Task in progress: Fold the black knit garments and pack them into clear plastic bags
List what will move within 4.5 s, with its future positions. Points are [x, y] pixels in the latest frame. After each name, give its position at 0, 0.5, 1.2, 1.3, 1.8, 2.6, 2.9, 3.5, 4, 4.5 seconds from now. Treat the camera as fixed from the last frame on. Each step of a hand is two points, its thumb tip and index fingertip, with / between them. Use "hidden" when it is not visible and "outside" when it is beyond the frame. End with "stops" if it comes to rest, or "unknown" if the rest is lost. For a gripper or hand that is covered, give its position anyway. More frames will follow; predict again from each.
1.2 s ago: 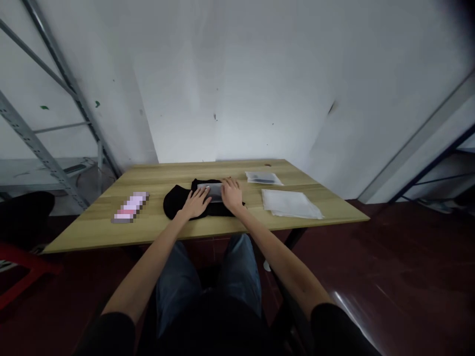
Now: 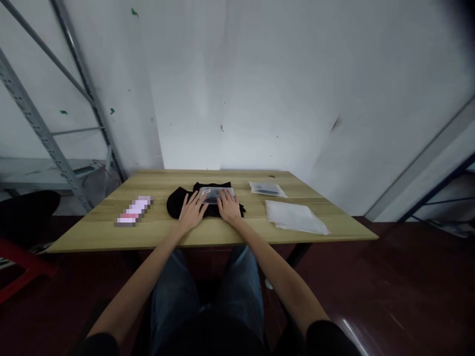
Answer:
left hand: [207, 204]/[208, 194] [205, 226]/[203, 211] [208, 222]/[205, 207] [207, 223]/[204, 208] [205, 225]/[203, 211] [205, 225]/[202, 211] unknown
right hand: [219, 199]/[220, 190] [219, 226]/[221, 212] stops

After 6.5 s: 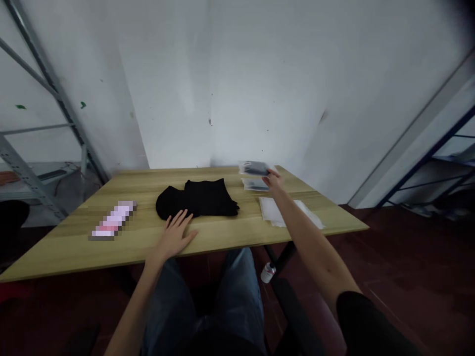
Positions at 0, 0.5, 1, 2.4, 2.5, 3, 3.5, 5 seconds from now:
clear plastic bag with black garment inside: [255, 168] [259, 175] [262, 181] stops
black knit garment: [200, 194] [200, 194] [200, 194] [201, 200] [200, 201] [196, 206] stops
left hand: [196, 230]/[193, 216] [194, 232]/[193, 219] [194, 232]/[193, 220] [184, 188]/[187, 188] [181, 189]/[184, 187] [166, 203]/[164, 201] [157, 209]/[165, 205] [164, 225]/[162, 218]

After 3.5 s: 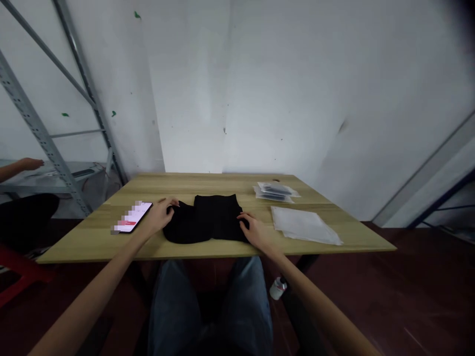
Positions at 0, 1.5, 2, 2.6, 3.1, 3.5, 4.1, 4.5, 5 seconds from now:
left hand: [172, 209]/[179, 206] [178, 225]/[176, 218] [180, 211]/[178, 211] [177, 213]/[174, 208] [175, 212]/[167, 207] [181, 200]/[176, 200] [181, 199]/[173, 207] [184, 197]/[179, 195] [207, 193]/[206, 192]
right hand: [242, 220]/[237, 217] [244, 211]/[240, 208] [241, 221]/[237, 215] [196, 232]/[199, 216] [187, 227]/[193, 211] [183, 230]/[193, 215] unknown

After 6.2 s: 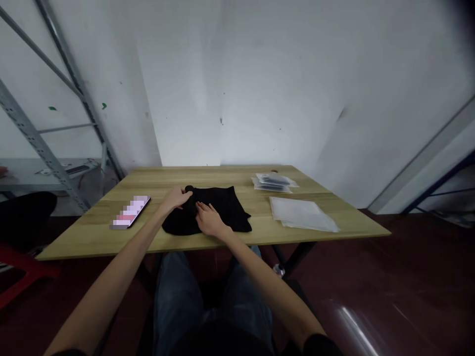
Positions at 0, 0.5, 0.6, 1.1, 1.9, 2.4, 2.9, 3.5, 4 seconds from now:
black knit garment: [209, 200] [217, 199] [220, 201] [213, 199] stops
left hand: [192, 193]/[189, 199] [222, 192]/[215, 194] [223, 189]/[216, 194] [202, 196]/[199, 204] [215, 211]/[209, 203] [208, 207]/[210, 206] [210, 197]/[210, 195] [215, 206]/[216, 198] [214, 203]/[215, 198]
right hand: [197, 214]/[194, 203] [228, 198]/[223, 189] [235, 199]/[231, 194] [218, 203]/[220, 210] [233, 202]/[233, 197] [225, 209]/[222, 204] [226, 195]/[223, 194] [235, 203]/[234, 192] [270, 218]/[268, 217]

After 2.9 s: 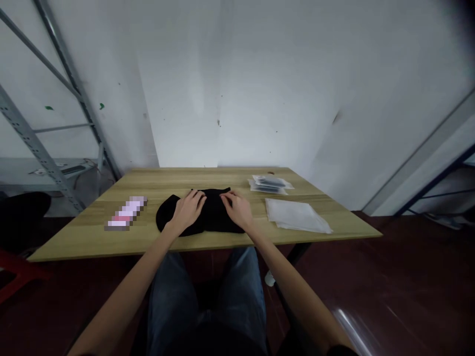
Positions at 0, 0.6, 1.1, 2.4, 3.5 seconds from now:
clear plastic bag: [295, 214] [295, 214] [293, 214] [216, 201] [214, 198]
left hand: [206, 198]/[207, 196] [212, 208]/[212, 199] [209, 204]/[211, 199] [197, 206]/[198, 195] [195, 209]/[194, 205]
right hand: [222, 196]/[219, 195] [231, 204]/[230, 194] [265, 219]/[264, 218] [244, 211]/[239, 210] [237, 202]/[234, 201]

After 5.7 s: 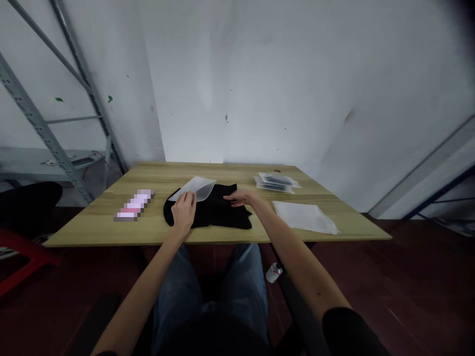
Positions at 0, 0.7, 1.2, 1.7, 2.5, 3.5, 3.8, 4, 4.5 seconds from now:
black knit garment: [220, 193] [220, 192] [220, 193] [218, 192] hidden hidden hidden [206, 193] [205, 193]
left hand: [194, 193]/[195, 198] [194, 194]/[194, 198] [194, 194]/[194, 198] [194, 194]/[193, 199] [202, 197]/[201, 201] [204, 199]/[205, 202] [205, 199]/[206, 201] [205, 199]/[206, 201] [203, 199]/[204, 197]

